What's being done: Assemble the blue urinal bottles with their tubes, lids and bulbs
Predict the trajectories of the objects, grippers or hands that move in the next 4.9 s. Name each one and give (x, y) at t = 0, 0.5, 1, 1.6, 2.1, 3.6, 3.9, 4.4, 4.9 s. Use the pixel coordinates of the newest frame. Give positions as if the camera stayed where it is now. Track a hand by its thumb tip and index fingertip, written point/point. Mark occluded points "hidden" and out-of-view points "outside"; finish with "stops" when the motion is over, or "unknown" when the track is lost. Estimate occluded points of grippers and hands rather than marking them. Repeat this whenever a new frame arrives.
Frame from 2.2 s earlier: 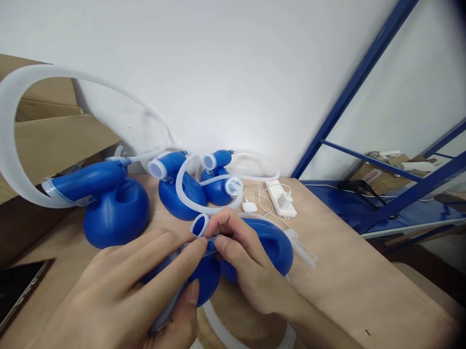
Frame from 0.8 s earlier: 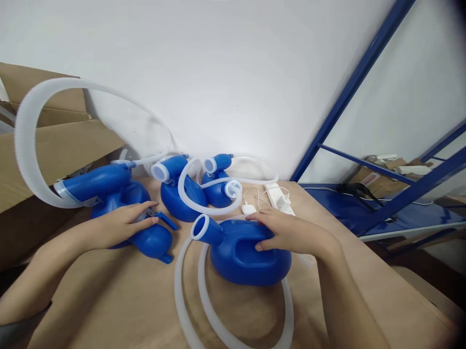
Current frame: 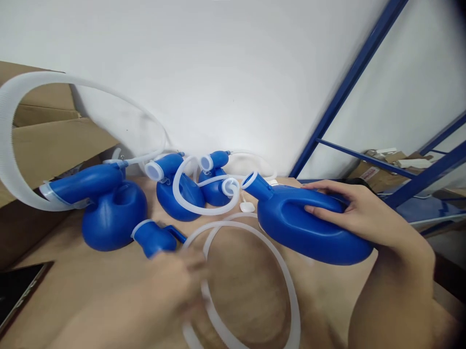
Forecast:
blue urinal bottle: (312, 225) (298, 231) (324, 224) (260, 251) (246, 267) (240, 275) stops
translucent corrugated tube with lid: (210, 296) (204, 288) (198, 274) (205, 300) (205, 300) (217, 223) (206, 229) (152, 235) (170, 243)
left hand: (203, 285)/(206, 285) (227, 347)/(221, 348) (222, 325)/(213, 321) (208, 281)/(213, 263) (208, 256)/(203, 226) (193, 242)/(205, 218) (193, 240)/(207, 208) (156, 225)/(168, 212) unknown
right hand: (303, 204)/(298, 194) (292, 206)/(285, 195) (322, 200)/(317, 188) (262, 234)/(250, 216) (264, 266)/(244, 238) (269, 246)/(244, 230) (228, 230)/(206, 220) (214, 272)/(203, 216) (227, 280)/(215, 240)

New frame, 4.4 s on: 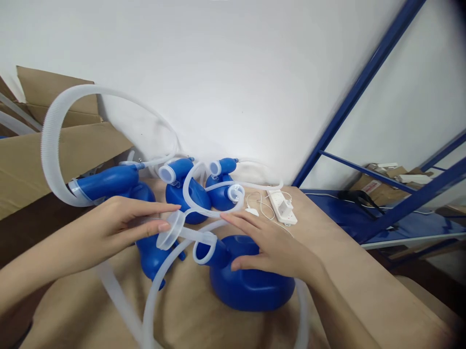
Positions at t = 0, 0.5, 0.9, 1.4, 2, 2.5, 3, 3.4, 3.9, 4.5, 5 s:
translucent corrugated tube with lid: (173, 233) (185, 241) (193, 247) (196, 246) (177, 252) (172, 263) (172, 265) (174, 263) (175, 261) (171, 271) (169, 276)
right hand: (226, 272)/(216, 218) (237, 281)/(224, 243) (236, 282)/(226, 247) (235, 281)/(216, 246) (235, 293)/(213, 253) (234, 298)/(207, 257) (236, 298)/(210, 255) (235, 297)/(210, 258) (233, 295)/(210, 253) (232, 291)/(218, 259) (238, 291)/(221, 278)

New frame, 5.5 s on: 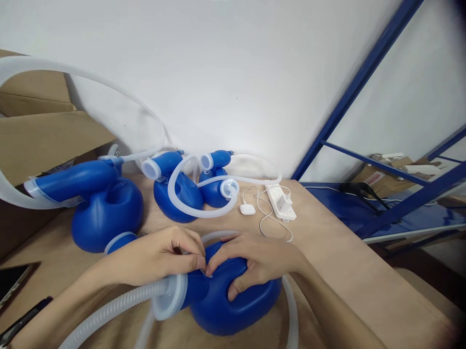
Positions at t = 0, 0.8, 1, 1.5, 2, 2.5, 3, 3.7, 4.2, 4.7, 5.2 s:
blue urinal bottle: (234, 291) (233, 293) (233, 293) (233, 293) (233, 292) (233, 293) (232, 293) (235, 281) (244, 265) stops
translucent corrugated tube with lid: (144, 291) (142, 295) (143, 295) (142, 295) (143, 297) (141, 300) (158, 314) (167, 257) (177, 237) stops
left hand: (204, 267)/(205, 286) (208, 263)/(209, 285) (207, 264)/(209, 285) (209, 263)/(209, 284) (208, 262)/(198, 289) (211, 260)/(196, 289) (199, 269)/(189, 273) (187, 263)/(190, 246) (190, 241)/(189, 234) (193, 251)/(201, 222) (196, 251)/(200, 220)
right hand: (225, 311)/(205, 280) (229, 312)/(205, 288) (229, 312)/(206, 290) (229, 309)/(207, 290) (226, 309)/(205, 287) (222, 306)/(204, 285) (222, 309)/(203, 285) (225, 289)/(205, 266) (232, 268)/(215, 243) (230, 264)/(211, 237) (231, 270)/(210, 236)

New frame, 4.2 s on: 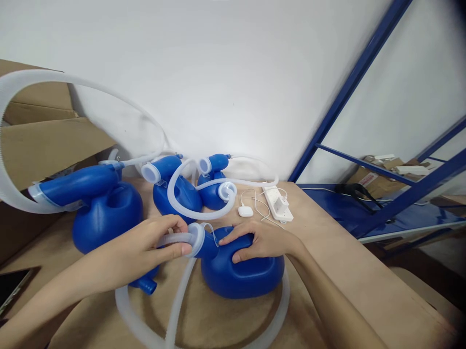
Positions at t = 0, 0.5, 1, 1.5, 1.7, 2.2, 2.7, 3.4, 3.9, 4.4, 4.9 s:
blue urinal bottle: (241, 265) (242, 264) (242, 266) (242, 266) (241, 268) (239, 270) (242, 279) (240, 279) stops
translucent corrugated tube with lid: (177, 238) (177, 238) (176, 237) (184, 246) (185, 246) (178, 243) (167, 269) (164, 264) (174, 260) (176, 256) (170, 261)
left hand: (189, 242)/(189, 235) (193, 251)/(200, 223) (195, 251)/(199, 222) (190, 263)/(202, 225) (190, 264)/(206, 224) (192, 270)/(204, 225) (193, 254)/(208, 252) (192, 246)/(205, 245) (189, 277)/(206, 251) (191, 281)/(208, 250) (203, 247)/(209, 253)
right hand: (230, 267)/(214, 243) (228, 263)/(210, 238) (229, 269)/(209, 237) (231, 273)/(209, 240) (231, 275)/(209, 241) (230, 277)/(208, 241) (240, 295)/(209, 260) (236, 292)/(206, 256) (229, 287)/(203, 253) (229, 286)/(203, 254) (227, 289)/(200, 254)

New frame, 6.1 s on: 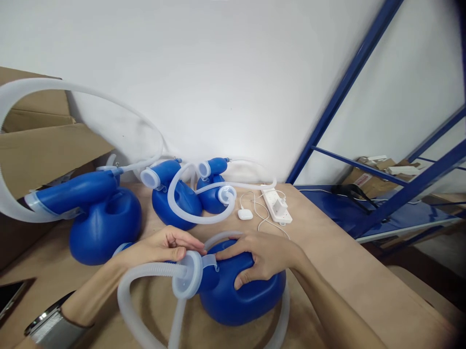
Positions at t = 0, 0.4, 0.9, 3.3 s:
blue urinal bottle: (240, 285) (240, 286) (247, 276) (267, 260)
blue bulb receiver with white rim: (131, 256) (139, 259) (147, 262) (157, 255)
translucent corrugated tube with lid: (163, 269) (160, 272) (160, 272) (205, 213)
left hand: (188, 253)/(204, 249) (182, 278)/(205, 255) (179, 249)/(188, 232) (112, 263)/(140, 220)
right hand: (231, 299)/(202, 263) (230, 298)/(201, 262) (239, 282)/(215, 247) (262, 172)/(257, 173)

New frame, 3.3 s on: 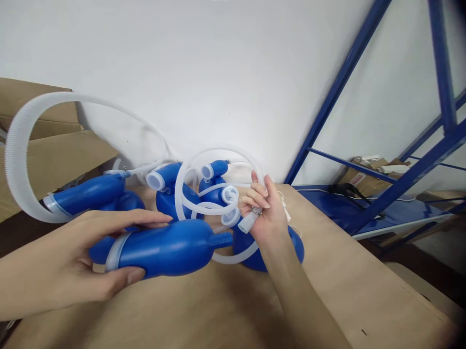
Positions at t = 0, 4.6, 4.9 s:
blue bulb receiver with white rim: (167, 249) (194, 247) (191, 244)
translucent corrugated tube with lid: (211, 208) (239, 163) (231, 165)
left hand: (130, 254)/(153, 216) (182, 261)/(198, 251) (182, 251)/(199, 246)
right hand: (261, 172)/(257, 172) (297, 180)/(295, 216) (284, 181)/(282, 215)

